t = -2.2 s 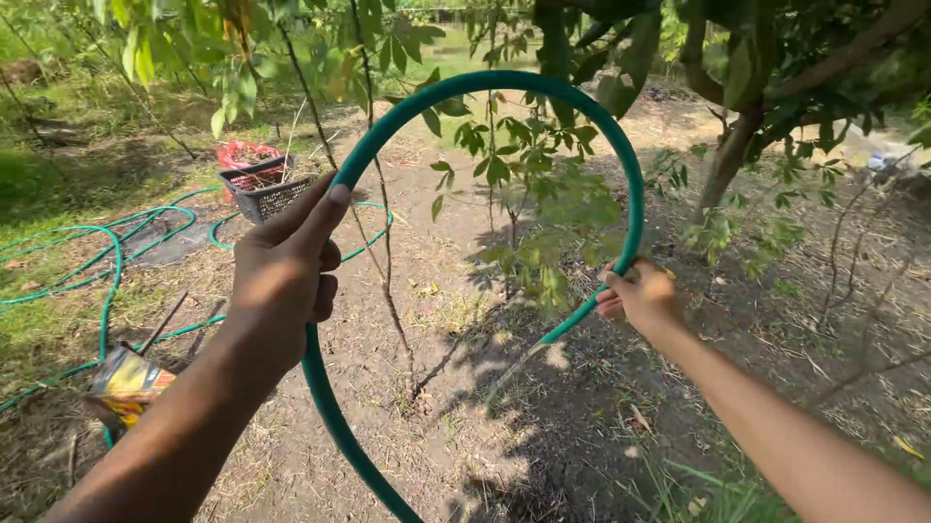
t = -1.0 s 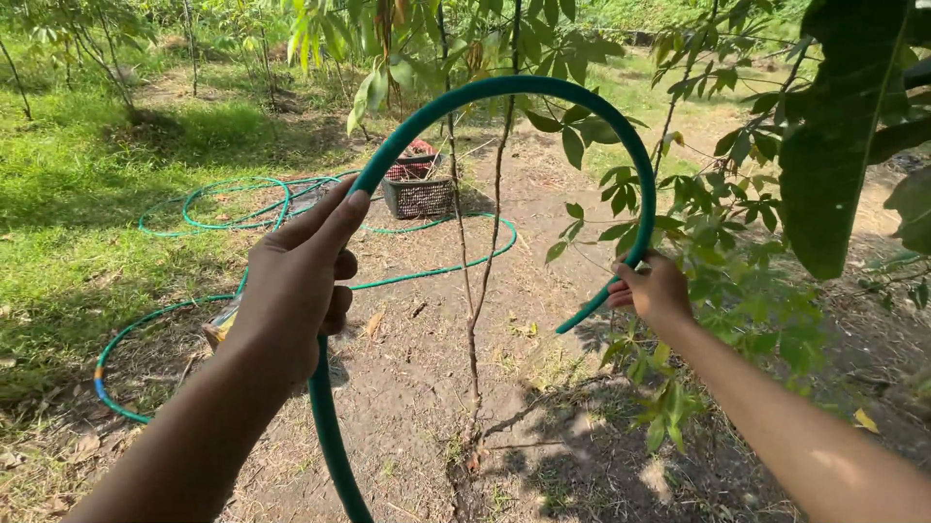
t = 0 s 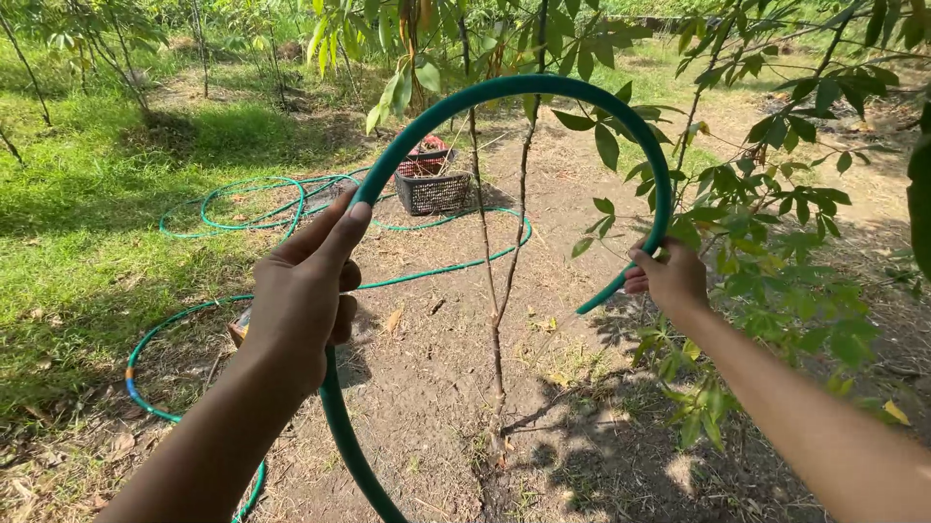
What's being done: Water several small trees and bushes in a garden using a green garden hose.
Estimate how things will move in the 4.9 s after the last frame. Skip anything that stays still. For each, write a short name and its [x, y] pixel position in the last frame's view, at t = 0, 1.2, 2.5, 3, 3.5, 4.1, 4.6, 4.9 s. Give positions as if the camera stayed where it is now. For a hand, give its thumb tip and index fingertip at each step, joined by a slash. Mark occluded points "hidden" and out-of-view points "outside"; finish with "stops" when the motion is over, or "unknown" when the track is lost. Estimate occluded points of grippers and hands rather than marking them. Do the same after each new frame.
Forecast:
green garden hose: [524, 84] [520, 83] [521, 80] [525, 83] [538, 83] [550, 83] [569, 80] [643, 91]
left hand: [359, 211]/[360, 196] [353, 218]/[354, 197] [352, 219]/[352, 197] [350, 222]/[352, 198] [363, 220]/[367, 199] [373, 222]/[377, 198] [382, 218]/[386, 191] [431, 217]/[443, 197]
right hand: [634, 251]/[634, 250] [632, 246]/[632, 245] [627, 247]/[628, 247] [629, 251]/[631, 251] [638, 253]/[639, 253] [648, 253]/[648, 255] [665, 261]/[667, 261] [735, 289]/[734, 287]

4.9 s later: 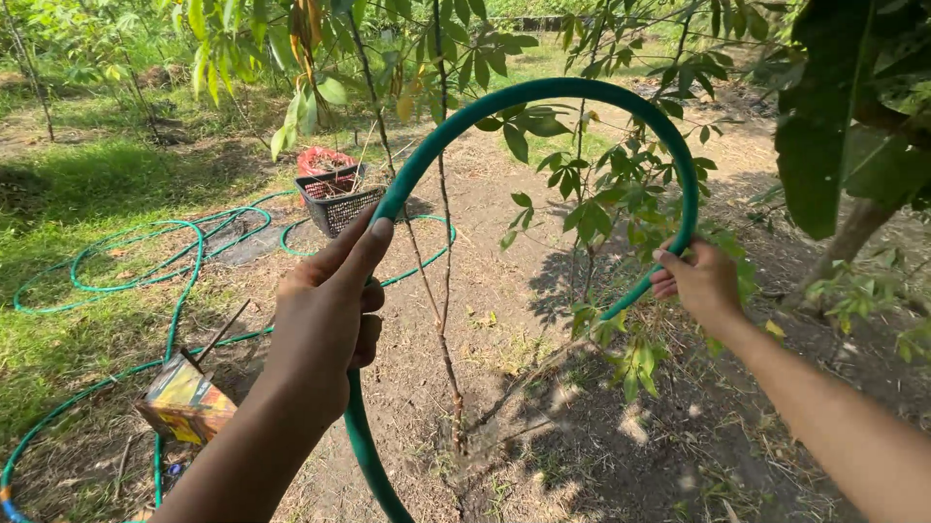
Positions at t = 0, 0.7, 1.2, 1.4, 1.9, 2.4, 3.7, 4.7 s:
green garden hose: [553, 87] outside outside outside outside outside [822, 174] [824, 175]
left hand: [381, 232]/[387, 211] [654, 205]/[660, 186] [788, 254]/[783, 235] [778, 270]/[761, 251] [809, 256]/[793, 249] [752, 240]/[741, 245] [733, 202]/[719, 193] [746, 201]/[730, 194]
right hand: [661, 252]/[660, 251] outside outside outside outside outside [877, 367]/[872, 365] [875, 377]/[871, 375]

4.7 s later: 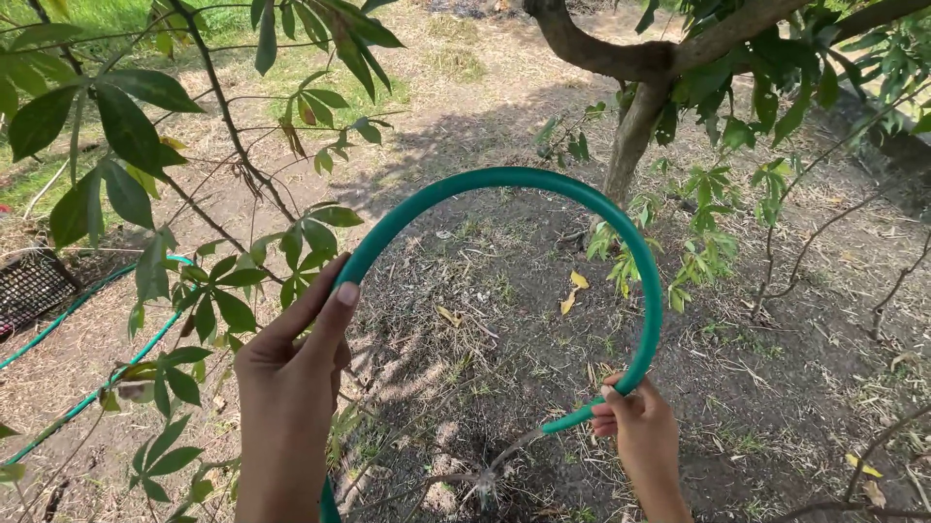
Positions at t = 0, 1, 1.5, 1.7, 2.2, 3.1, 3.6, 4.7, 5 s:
green garden hose: [499, 176] [506, 172] [499, 169] [493, 171] [489, 174] [489, 172] [487, 170] [479, 167] [479, 167]
left hand: [350, 293]/[345, 268] [349, 298]/[343, 272] [342, 300]/[337, 273] [334, 303]/[330, 275] [332, 310]/[326, 276] [330, 310]/[327, 283] [329, 309]/[325, 282] stops
right hand: [609, 389]/[606, 383] [620, 381]/[617, 377] [617, 378]/[615, 374] [614, 377]/[613, 370] [612, 378]/[611, 372] [611, 376]/[606, 372] [612, 373]/[609, 368] stops

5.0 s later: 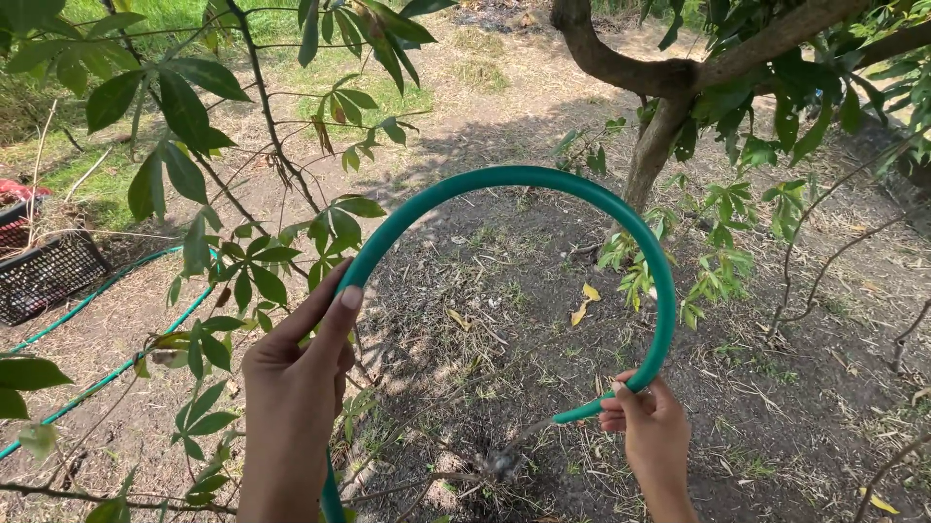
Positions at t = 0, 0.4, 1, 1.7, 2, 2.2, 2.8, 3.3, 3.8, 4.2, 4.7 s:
green garden hose: [508, 176] [506, 175] [504, 171] [388, 71] [365, 62] [359, 60] [352, 54] [345, 42] stops
left hand: [353, 300]/[350, 274] [350, 300]/[348, 274] [352, 297]/[349, 272] [246, 281]/[243, 255] [241, 276]/[236, 252] [241, 272]/[231, 245] [230, 276]/[220, 253] [228, 281]/[217, 256] [227, 283]/[216, 257] [227, 280]/[214, 257] [235, 275]/[221, 251]
right hand: [621, 385]/[617, 379] [621, 386]/[618, 379] [618, 376]/[615, 371] [501, 228]/[498, 227] [479, 213]/[478, 210] [471, 209]/[470, 208] [472, 195]/[469, 192] [467, 183]/[465, 181] stops

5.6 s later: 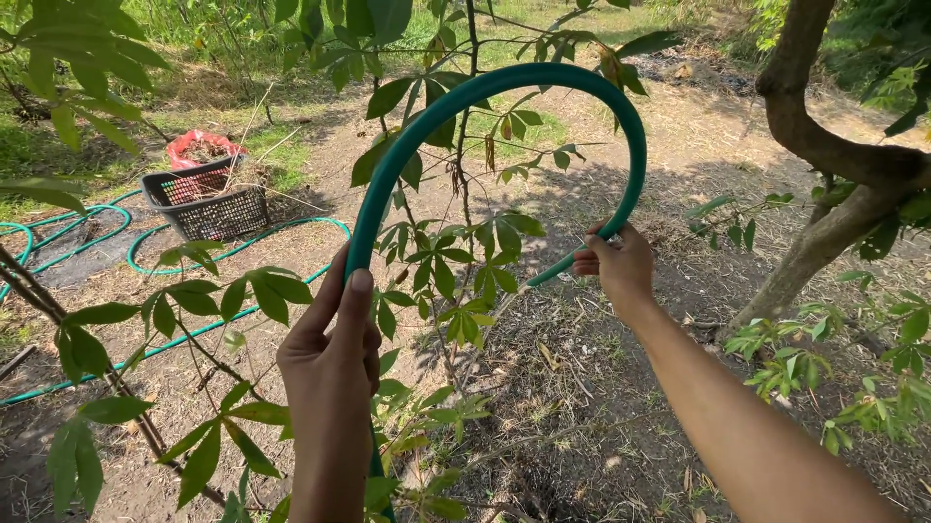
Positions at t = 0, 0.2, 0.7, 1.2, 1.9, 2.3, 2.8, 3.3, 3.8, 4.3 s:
green garden hose: [515, 76] [514, 76] [517, 76] [521, 80] [530, 82] [533, 80] [539, 83] [600, 111] [846, 221] outside
left hand: [363, 281]/[357, 252] [363, 282]/[357, 251] [362, 281]/[355, 254] [367, 284]/[360, 254] [375, 282]/[367, 249] [378, 279]/[372, 249] [383, 278]/[379, 247] [425, 288]/[420, 261] [610, 339]/[605, 308] [787, 419]/[770, 381]
right hand: [591, 235]/[589, 232] [590, 236]/[588, 234] [590, 236]/[588, 234] [592, 240]/[588, 236] [596, 241]/[595, 238] [597, 241]/[595, 238] [599, 245]/[597, 241] [664, 276]/[664, 271] outside outside

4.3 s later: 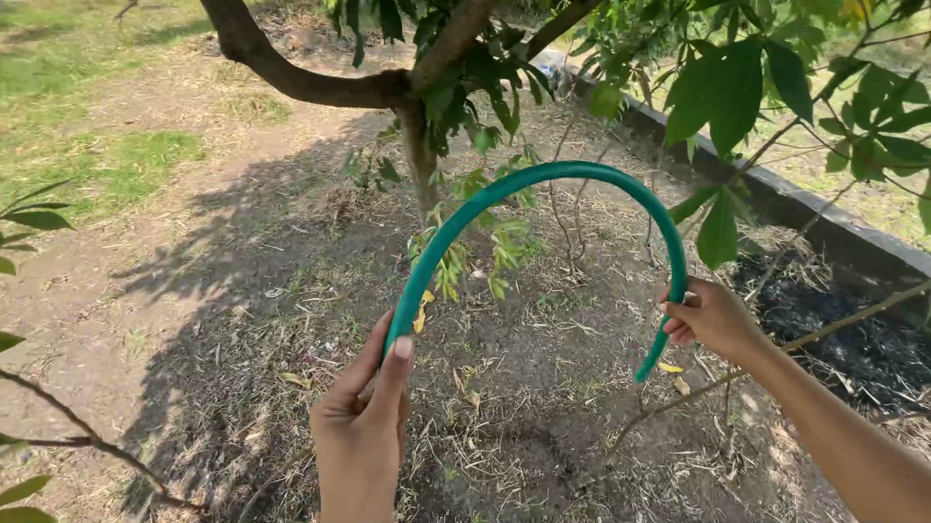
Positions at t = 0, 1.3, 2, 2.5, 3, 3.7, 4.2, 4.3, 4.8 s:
green garden hose: [541, 173] [625, 173] [629, 178] [630, 179] [635, 181] stops
left hand: [403, 348]/[393, 320] [467, 320]/[459, 299] [472, 325]/[463, 300] stops
right hand: [669, 306]/[663, 303] [741, 331]/[736, 328] [750, 333]/[745, 332] [755, 329]/[751, 329] [763, 327]/[756, 326] [769, 327]/[763, 326] stops

